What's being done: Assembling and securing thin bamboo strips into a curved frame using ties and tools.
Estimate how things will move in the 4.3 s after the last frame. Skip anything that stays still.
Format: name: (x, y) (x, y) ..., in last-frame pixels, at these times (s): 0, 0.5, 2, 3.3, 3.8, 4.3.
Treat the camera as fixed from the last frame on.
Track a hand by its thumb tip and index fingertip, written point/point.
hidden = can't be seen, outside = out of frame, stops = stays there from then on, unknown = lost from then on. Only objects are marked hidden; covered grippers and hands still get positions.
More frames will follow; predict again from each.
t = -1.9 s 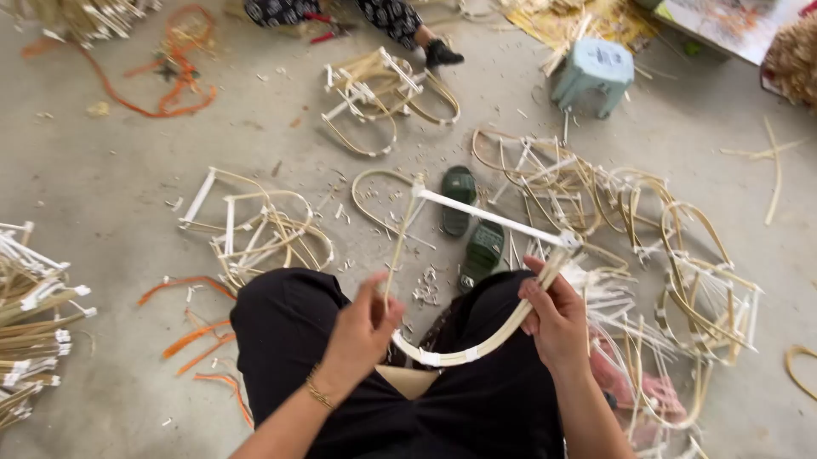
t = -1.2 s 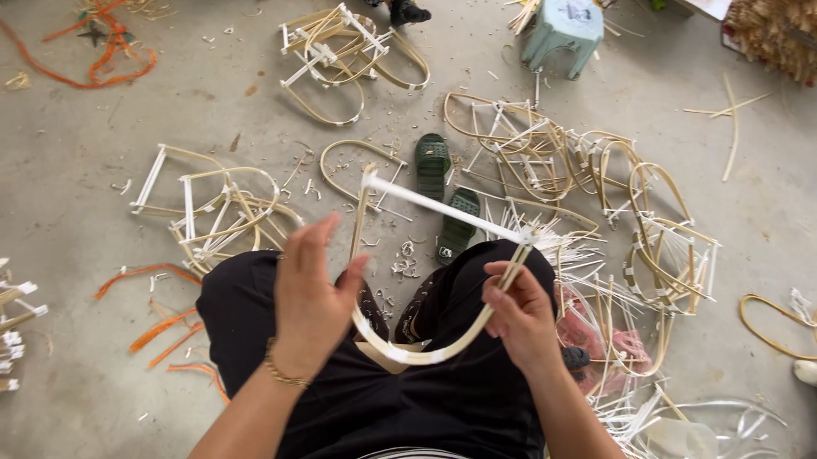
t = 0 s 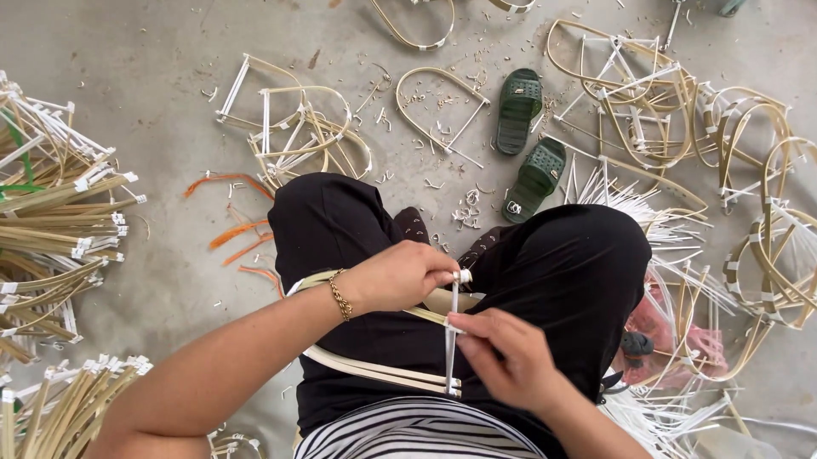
curved bamboo frame with white crossbars: (389, 334) (389, 332) (391, 331) (389, 328) (390, 330) (381, 319)
left hand: (452, 274)/(455, 270) (464, 298)/(470, 296) (471, 299)/(461, 294) (468, 289)/(462, 279) (461, 285)/(459, 272) (448, 271)/(449, 258)
right hand: (464, 339)/(454, 318) (501, 301)/(501, 289) (487, 304)/(491, 293) (479, 320)/(480, 311) (475, 317)/(473, 303) (460, 308)/(459, 298)

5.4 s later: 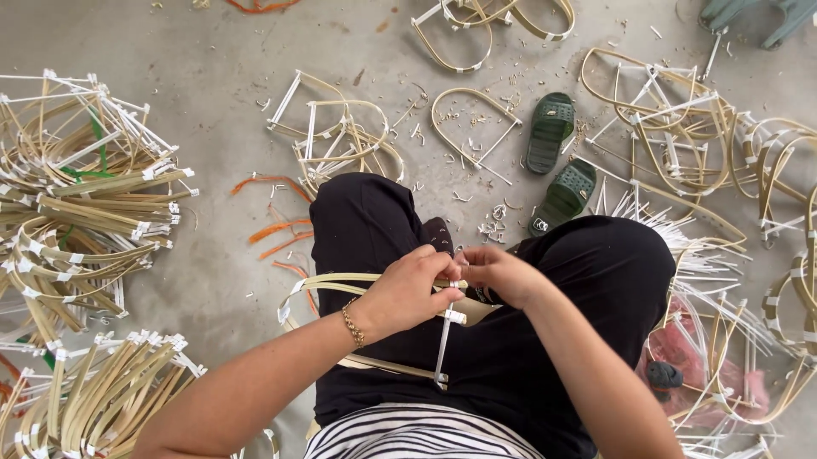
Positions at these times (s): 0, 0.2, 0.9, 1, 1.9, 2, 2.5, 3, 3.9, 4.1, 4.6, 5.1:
curved bamboo frame with white crossbars: (379, 329) (388, 318) (394, 285) (395, 289) (391, 334) (390, 334) (391, 333) (392, 333) (395, 337) (393, 335) (391, 333) (389, 339)
left hand: (456, 292)/(451, 275) (462, 275)/(455, 267) (467, 273)/(459, 270) (466, 272)/(457, 272) (461, 305)/(461, 298) (460, 303)/(460, 296) (464, 300)/(466, 296) (472, 303)/(476, 296) (479, 317)/(482, 307) (474, 311)/(471, 303) (468, 301)/(467, 300) (473, 309)/(469, 304)
right hand: (457, 273)/(453, 274) (453, 271)/(442, 266) (445, 293)/(442, 291) (450, 296)/(445, 292) (466, 309)/(449, 282) (464, 309)/(449, 288) (474, 302)/(462, 299) (494, 341)/(486, 336) (477, 315)/(492, 338) (490, 319)/(497, 335) (474, 319)/(473, 302) (484, 309)/(490, 290)

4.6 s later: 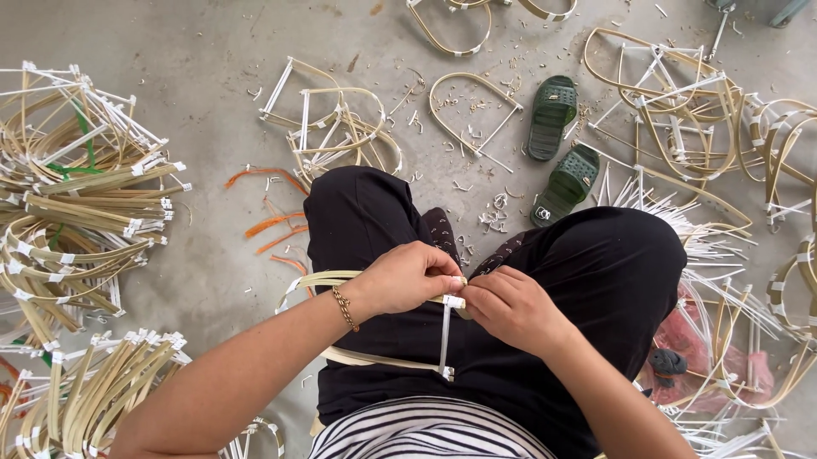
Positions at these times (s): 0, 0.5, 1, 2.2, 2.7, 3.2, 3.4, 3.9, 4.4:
curved bamboo frame with white crossbars: (379, 323) (377, 329) (377, 330) (379, 334) (382, 333) (383, 336) (382, 338) (378, 330) (373, 347)
left hand: (458, 289)/(457, 287) (463, 297)/(460, 292) (464, 297)/(463, 294) (479, 306)/(470, 295) (482, 312)/(476, 298) (482, 326)/(470, 323) (480, 332)/(463, 331) (466, 301)/(463, 298) (468, 352)/(451, 351)
right hand: (464, 308)/(463, 291) (475, 297)/(480, 277) (485, 306)/(477, 296) (490, 297)/(485, 293) (491, 297)/(491, 283) (490, 302)/(493, 308) (482, 310)/(487, 317) (466, 367)/(468, 379) (484, 322)/(473, 333)

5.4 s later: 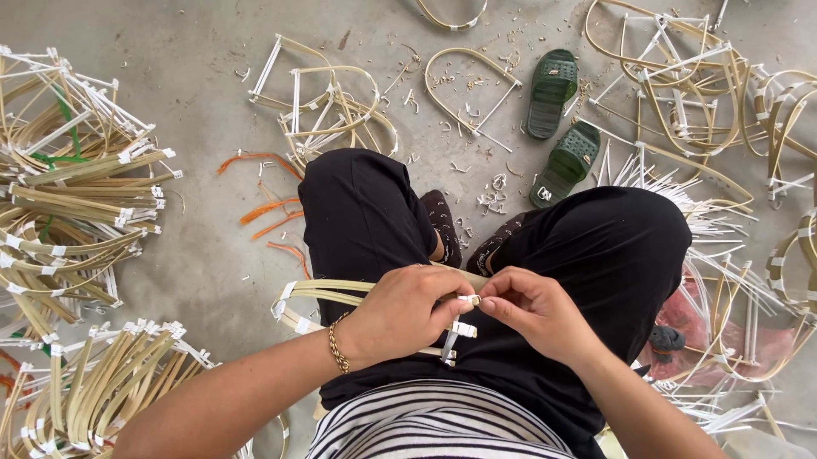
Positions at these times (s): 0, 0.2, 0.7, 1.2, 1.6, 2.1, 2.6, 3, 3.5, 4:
curved bamboo frame with white crossbars: (377, 321) (377, 322) (381, 320) (388, 317) (384, 326) (379, 322) (373, 319) (369, 308) (433, 167) (496, 197)
green-handled scissors: hidden hidden hidden hidden hidden hidden hidden hidden (592, 342) (595, 361)
left hand: (468, 306)/(468, 299) (472, 309)/(467, 303) (474, 297)/(474, 294) (497, 306)/(479, 289) (496, 343)/(480, 301) (495, 354)/(471, 321) (479, 325)/(463, 284) (409, 278)/(440, 245) (400, 136)/(405, 140) (496, 176)/(495, 186)
right hand: (489, 302)/(486, 301) (488, 309)/(493, 306) (487, 306)/(492, 302) (502, 284)/(501, 287) (514, 319)/(492, 309) (511, 344)/(488, 335) (502, 290)/(496, 279) (725, 296)/(748, 280) (592, 348)/(609, 347) (588, 350)/(619, 340)

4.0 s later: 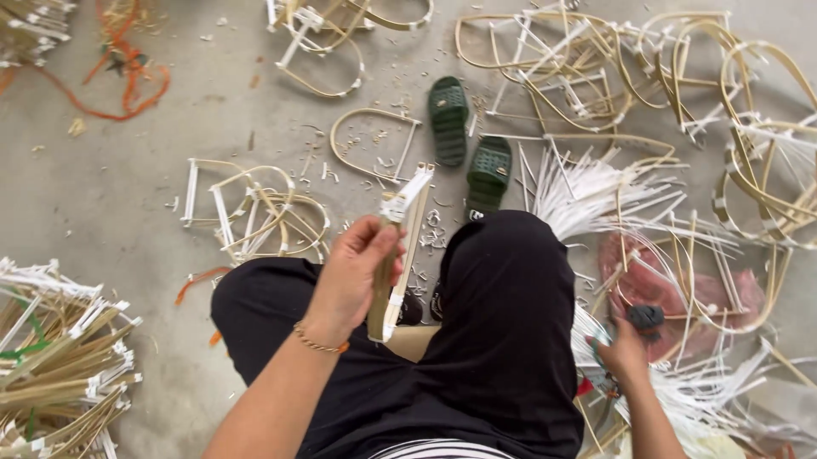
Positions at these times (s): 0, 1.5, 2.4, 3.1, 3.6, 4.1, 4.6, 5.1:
curved bamboo frame with white crossbars: (400, 249) (469, 214) (468, 246) (497, 250) (408, 209) (296, 141) stops
curved bamboo frame with white crossbars: (572, 79) (572, 79) (572, 79) (572, 79) (572, 79) (572, 79) (572, 79) (567, 57)
left hand: (392, 230)/(395, 239) (267, 203)/(298, 242) (342, 243)/(347, 212) (338, 228)/(353, 205) (283, 211)/(296, 203) (350, 232)/(345, 223) (414, 290)/(410, 270) (427, 299)/(421, 283)
right hand: (589, 338)/(616, 317) (635, 271)/(645, 247) (507, 306)/(519, 251) (541, 335)/(520, 304) (482, 243)/(483, 205) (694, 246)/(699, 229) (598, 228)/(601, 222) (576, 159)/(584, 143)

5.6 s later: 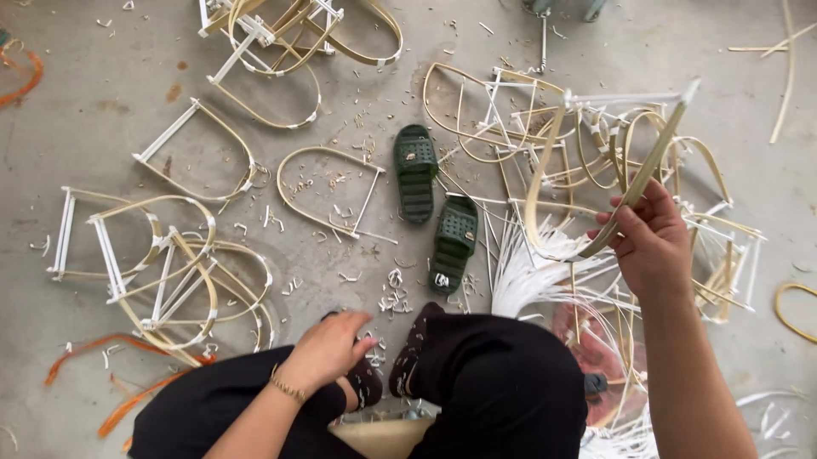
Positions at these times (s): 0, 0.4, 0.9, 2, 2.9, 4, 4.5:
curved bamboo frame with white crossbars: (606, 172) outside outside hidden outside outside (248, 249)
left hand: (378, 344)/(372, 318) (428, 330)/(422, 284) (377, 346)/(377, 317) (355, 358)/(351, 335) (376, 330)/(383, 327) (350, 421)/(347, 399) (113, 303)/(147, 315)
right hand: (625, 213)/(635, 178) (571, 435)/(573, 395) (552, 419)/(549, 395) (515, 425)/(527, 395) (519, 332)/(504, 345) (409, 413)/(409, 427) (585, 321)/(583, 320)

